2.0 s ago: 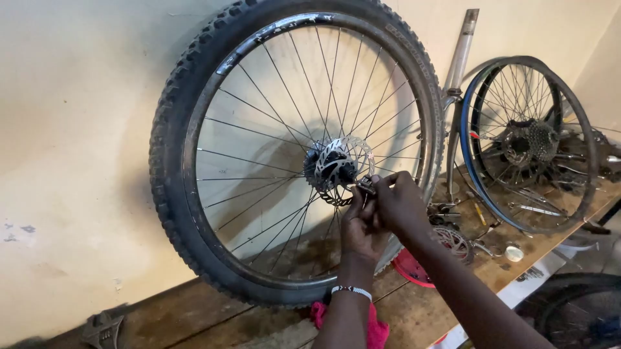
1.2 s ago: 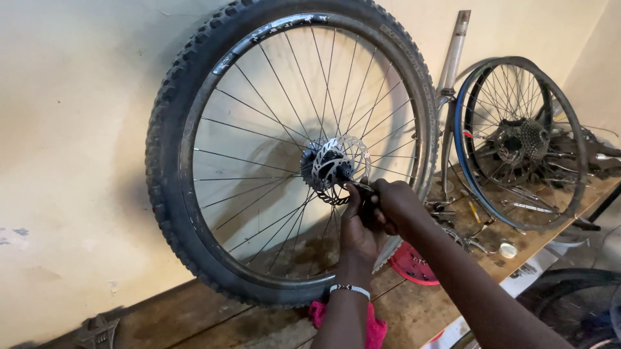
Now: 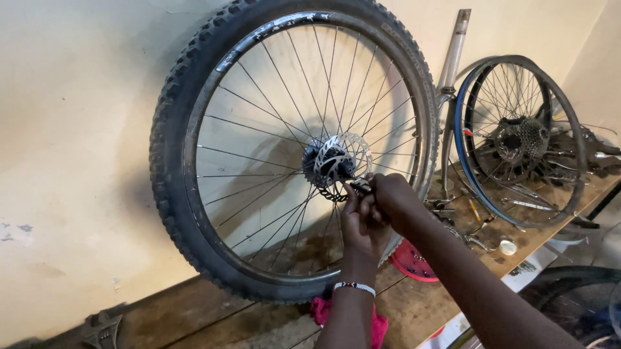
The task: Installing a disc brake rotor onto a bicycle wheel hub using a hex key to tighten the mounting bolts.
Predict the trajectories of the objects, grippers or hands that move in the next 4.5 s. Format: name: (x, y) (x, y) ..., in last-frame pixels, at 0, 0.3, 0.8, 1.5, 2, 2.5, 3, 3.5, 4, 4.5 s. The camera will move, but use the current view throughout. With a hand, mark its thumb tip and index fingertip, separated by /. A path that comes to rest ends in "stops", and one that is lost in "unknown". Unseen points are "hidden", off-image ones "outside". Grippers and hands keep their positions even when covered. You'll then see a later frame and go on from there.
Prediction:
left hand: (357, 171)/(369, 184) (352, 168)/(364, 180) (355, 175)/(375, 191) (349, 173)/(367, 175) (344, 162)/(356, 176) (358, 184)/(370, 197) (358, 183)/(370, 180) (349, 178)/(367, 192) (359, 182)/(362, 185) (356, 182)/(363, 184)
right hand: (370, 185)/(365, 197) (363, 176)/(377, 197) (375, 173)/(376, 188) (373, 179)/(371, 192) (358, 192)/(376, 195) (368, 180)/(366, 193) (364, 204)/(367, 186) (368, 181)/(365, 193) (365, 202)/(371, 186) (357, 189)/(364, 184)

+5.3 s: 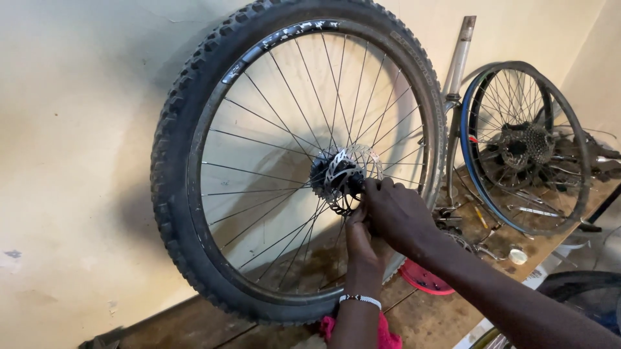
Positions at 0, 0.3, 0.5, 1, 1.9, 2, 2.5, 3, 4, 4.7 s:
folding hex key multi-tool: (363, 196) (365, 196) (373, 199) (364, 197) (373, 198) (370, 196) (368, 186) (362, 196) hidden (380, 200)
left hand: (363, 199)/(369, 200) (366, 196)/(377, 188) (360, 196)/(369, 206) (367, 192)/(376, 207) (363, 193)/(374, 198) (367, 198)/(369, 208) (379, 217)/(371, 232) (364, 209)/(372, 213) (360, 224)/(365, 236) (370, 237)/(370, 222)
right hand: (368, 216)/(375, 194) (365, 209)/(375, 199) (375, 201)/(373, 199) (373, 223)/(375, 198) (363, 206)/(379, 201) (367, 210)/(379, 199) (363, 190)/(372, 210) (356, 191)/(373, 213) (360, 214)/(372, 212) (370, 202)/(385, 206)

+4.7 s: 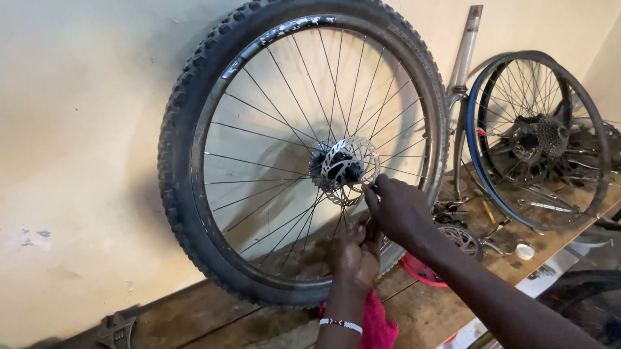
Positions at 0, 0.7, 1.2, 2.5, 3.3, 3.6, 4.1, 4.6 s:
folding hex key multi-tool: (374, 188) (406, 207) (401, 210) (384, 209) (372, 195) (369, 195) (369, 194) (367, 189)
left hand: (365, 225)/(367, 211) (368, 222)/(375, 217) (359, 202)/(362, 197) (363, 193)/(378, 184) (354, 181)/(363, 185) (354, 179)/(362, 183) (357, 180)/(364, 181) (359, 183)/(366, 184)
right hand: (363, 190)/(379, 195) (399, 205)/(399, 208) (391, 211)/(390, 203) (375, 215)/(385, 209) (367, 201)/(366, 186) (365, 203)/(365, 188) (364, 200)/(364, 188) (364, 198)/(363, 185)

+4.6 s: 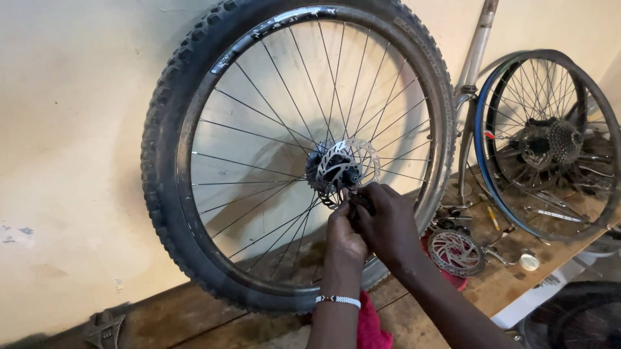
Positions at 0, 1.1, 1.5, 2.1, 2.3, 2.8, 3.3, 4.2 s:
left hand: (354, 190)/(361, 191) (348, 197)/(356, 198) (349, 196)/(357, 194) (349, 192)/(356, 191) (351, 195)/(360, 194) (346, 191)/(364, 192) (351, 199)/(367, 197) (344, 191)/(373, 200)
right hand: (358, 208)/(357, 194) (353, 207)/(361, 198) (347, 199)/(365, 189) (351, 201)/(369, 192) (353, 194)/(371, 203) (365, 179)/(367, 211) (365, 191)/(374, 188) (360, 193)/(362, 227)

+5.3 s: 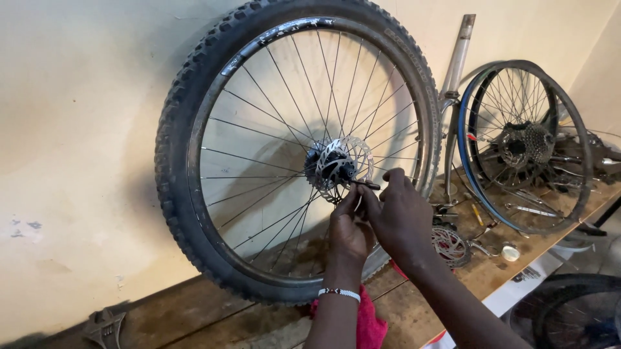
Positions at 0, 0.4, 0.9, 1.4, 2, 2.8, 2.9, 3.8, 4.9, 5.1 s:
folding hex key multi-tool: (367, 185) (366, 191) (362, 189) (357, 188) (361, 191) (355, 189) (356, 187) (359, 189) (363, 187) (351, 189)
left hand: (351, 187)/(358, 187) (351, 189)/(358, 190) (350, 185)/(363, 189) (350, 189)/(360, 193) (348, 182)/(362, 189) (346, 190)/(356, 184) (350, 193)/(359, 188) (343, 181)/(359, 202) (348, 169)/(362, 186) (346, 171)/(356, 187)
right hand: (360, 188)/(386, 183) (357, 193)/(369, 189) (357, 181)/(367, 191) (357, 180)/(362, 203) (363, 190)/(377, 188) (348, 179)/(362, 202) (354, 174)/(366, 206) (369, 182)/(372, 182) (352, 195)/(370, 191) (352, 207)/(359, 188)

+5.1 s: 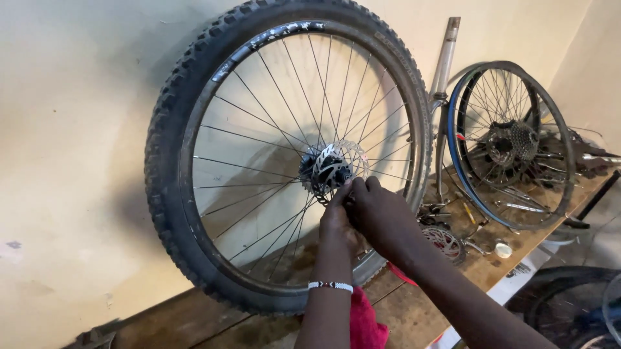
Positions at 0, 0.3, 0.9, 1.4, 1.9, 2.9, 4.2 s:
left hand: (343, 177)/(354, 194) (331, 182)/(349, 188) (342, 192)/(352, 189) (342, 199)/(361, 209) (342, 195)/(350, 195) (335, 200)/(350, 202) (342, 194)/(357, 199)
right hand: (352, 214)/(357, 195) (348, 184)/(363, 209) (346, 191)/(365, 208) (359, 189)/(358, 205) (348, 194)/(369, 211) (352, 206)/(365, 199) (354, 191)/(354, 199)

